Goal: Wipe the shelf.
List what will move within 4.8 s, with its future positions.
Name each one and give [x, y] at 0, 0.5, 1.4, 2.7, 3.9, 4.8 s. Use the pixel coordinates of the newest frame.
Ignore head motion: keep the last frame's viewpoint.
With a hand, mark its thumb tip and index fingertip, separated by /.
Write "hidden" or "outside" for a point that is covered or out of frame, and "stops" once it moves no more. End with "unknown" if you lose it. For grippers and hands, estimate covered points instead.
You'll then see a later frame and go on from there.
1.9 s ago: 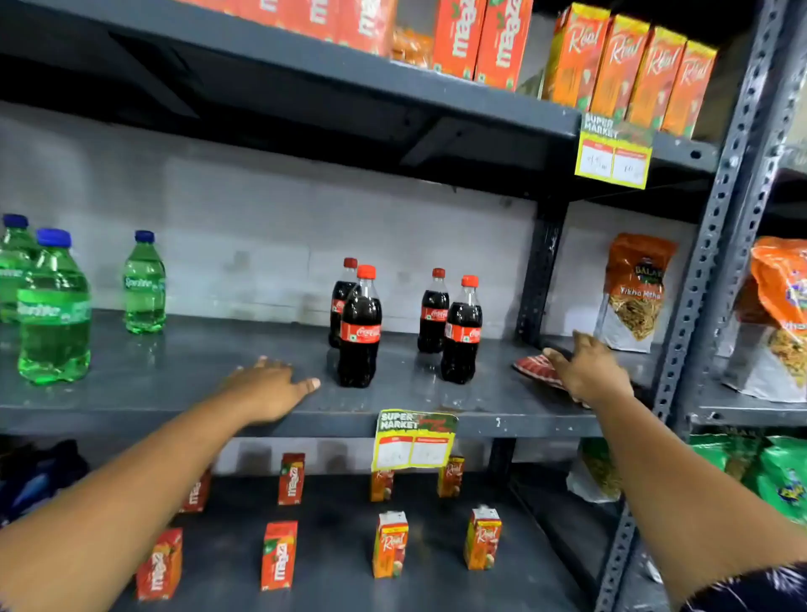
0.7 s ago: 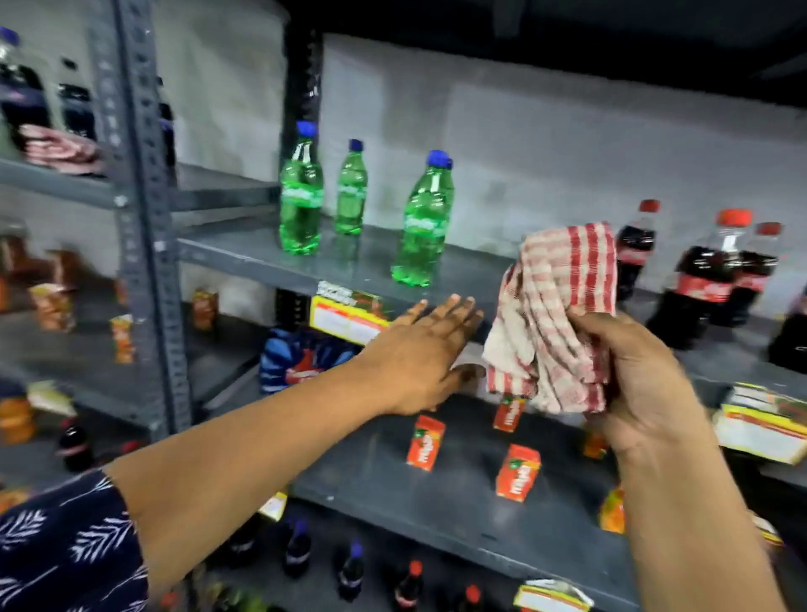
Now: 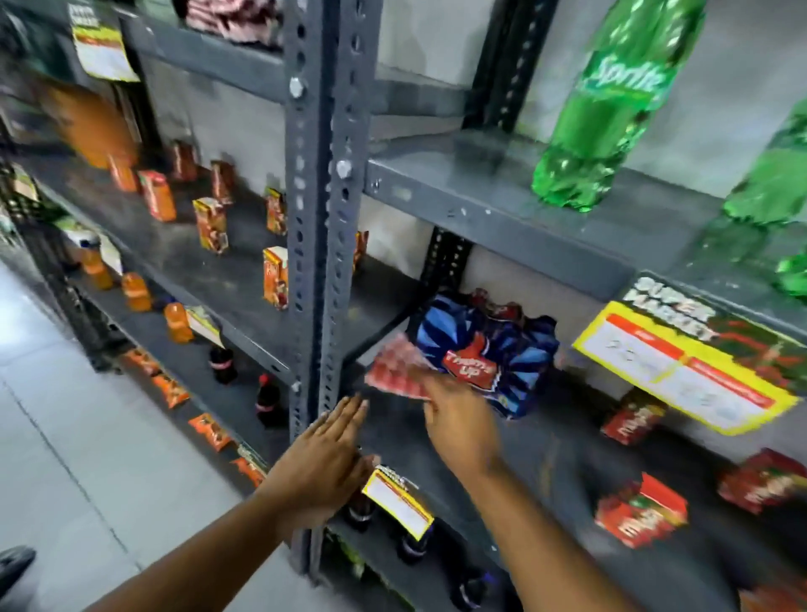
red and white checked rag: [401, 368] [452, 444] [513, 491] outside outside outside
left hand: [378, 457]/[365, 393] [435, 438]/[422, 389] [428, 456]/[417, 407] [595, 604]/[573, 539] outside outside
right hand: [431, 401]/[414, 376] [430, 468]/[412, 452] [521, 523]/[495, 466] outside outside outside

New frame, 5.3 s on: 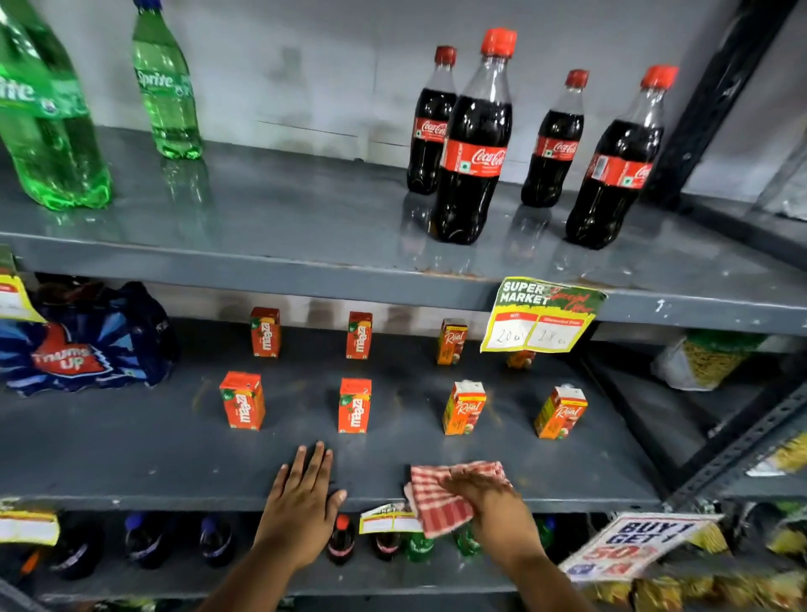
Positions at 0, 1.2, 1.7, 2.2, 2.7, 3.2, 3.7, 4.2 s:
red and white checked rag: [449, 495] [484, 468] [522, 462] [599, 469] [639, 447] [575, 379] [552, 376] [546, 374]
left hand: [337, 486]/[321, 475] [440, 491]/[427, 459] [465, 466]/[438, 451] [469, 465]/[439, 442] [453, 458]/[428, 441] [439, 444]/[418, 425] [444, 440]/[421, 419] [448, 439]/[425, 413]
right hand: [471, 521]/[441, 488] [505, 490]/[479, 457] [543, 485]/[515, 447] [634, 482]/[596, 455] [683, 470]/[660, 436] [594, 364]/[603, 354] [553, 371]/[558, 357] [539, 360]/[535, 354]

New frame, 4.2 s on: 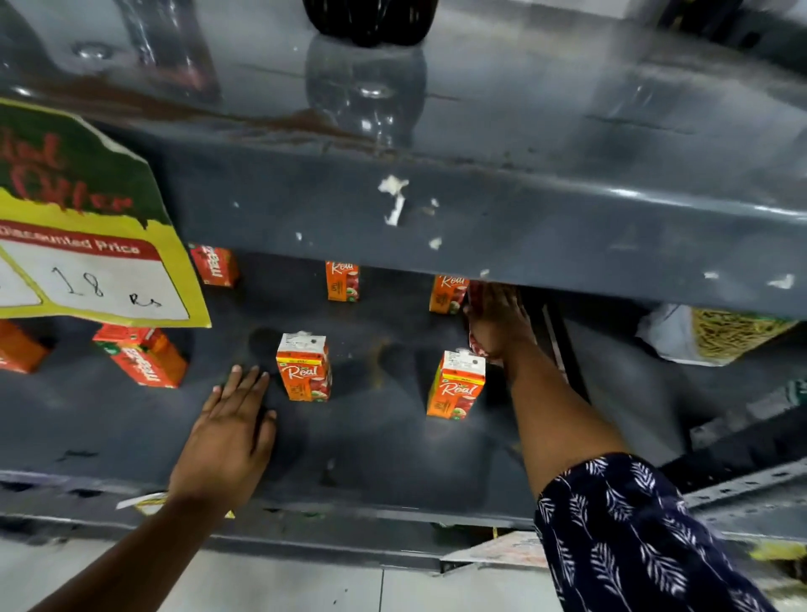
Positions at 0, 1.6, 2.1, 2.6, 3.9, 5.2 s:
red and white checked rag: [478, 323] [366, 370] [394, 353] [415, 339] [190, 386] [209, 414]
left hand: [273, 409]/[265, 368] [254, 424]/[258, 379] [256, 418]/[256, 369] [253, 418]/[256, 368] [87, 418]/[97, 362] [92, 409]/[96, 354]
right hand: [465, 304]/[472, 295] [370, 371]/[361, 326] unknown

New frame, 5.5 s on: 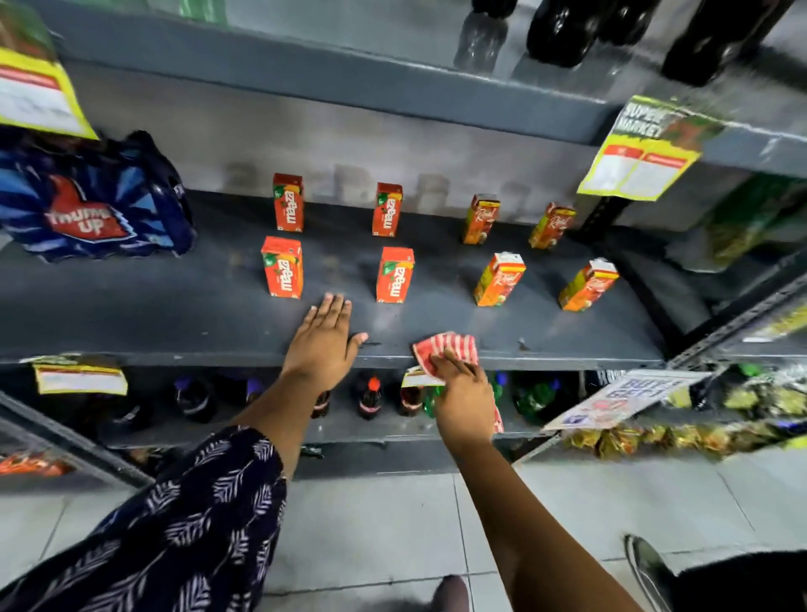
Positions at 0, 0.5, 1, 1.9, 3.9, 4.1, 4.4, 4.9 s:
red and white checked rag: [451, 360] [344, 290] [323, 206] [334, 253] hidden [244, 243] [231, 257] [225, 358]
left hand: [362, 331]/[343, 298] [246, 322]/[223, 289] [225, 301]/[208, 270] [226, 302]/[209, 273] [140, 290]/[123, 267] [141, 289]/[121, 266] [140, 289]/[120, 265] [147, 296]/[123, 275]
right hand: [441, 396]/[431, 353] [355, 322]/[336, 285] [323, 203]/[328, 205] [316, 290]/[321, 237] unknown

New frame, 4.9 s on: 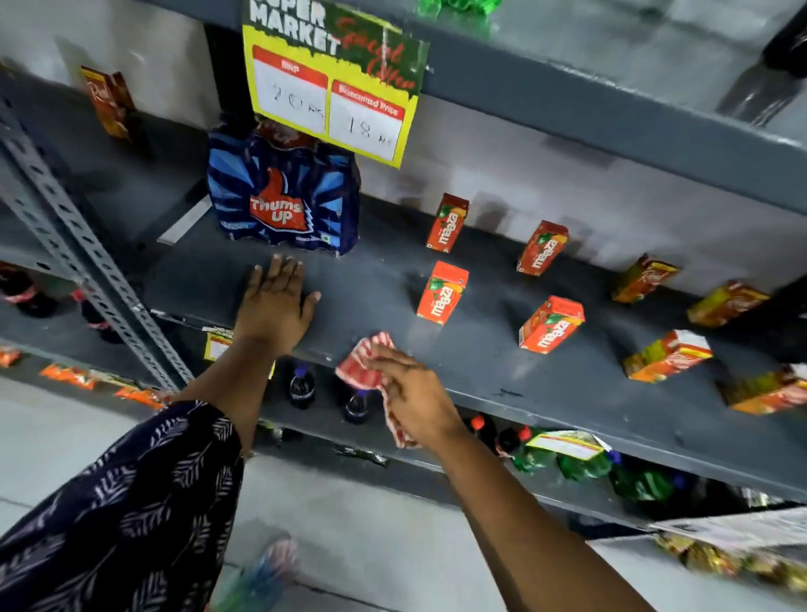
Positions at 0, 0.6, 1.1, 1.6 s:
red and white checked rag: [372, 372] [416, 346] [592, 490] outside
left hand: [312, 292]/[292, 265] [379, 335]/[360, 297] [455, 412]/[411, 375] outside
right hand: [395, 380]/[369, 355] [440, 355]/[410, 348] [613, 478]/[607, 501] outside

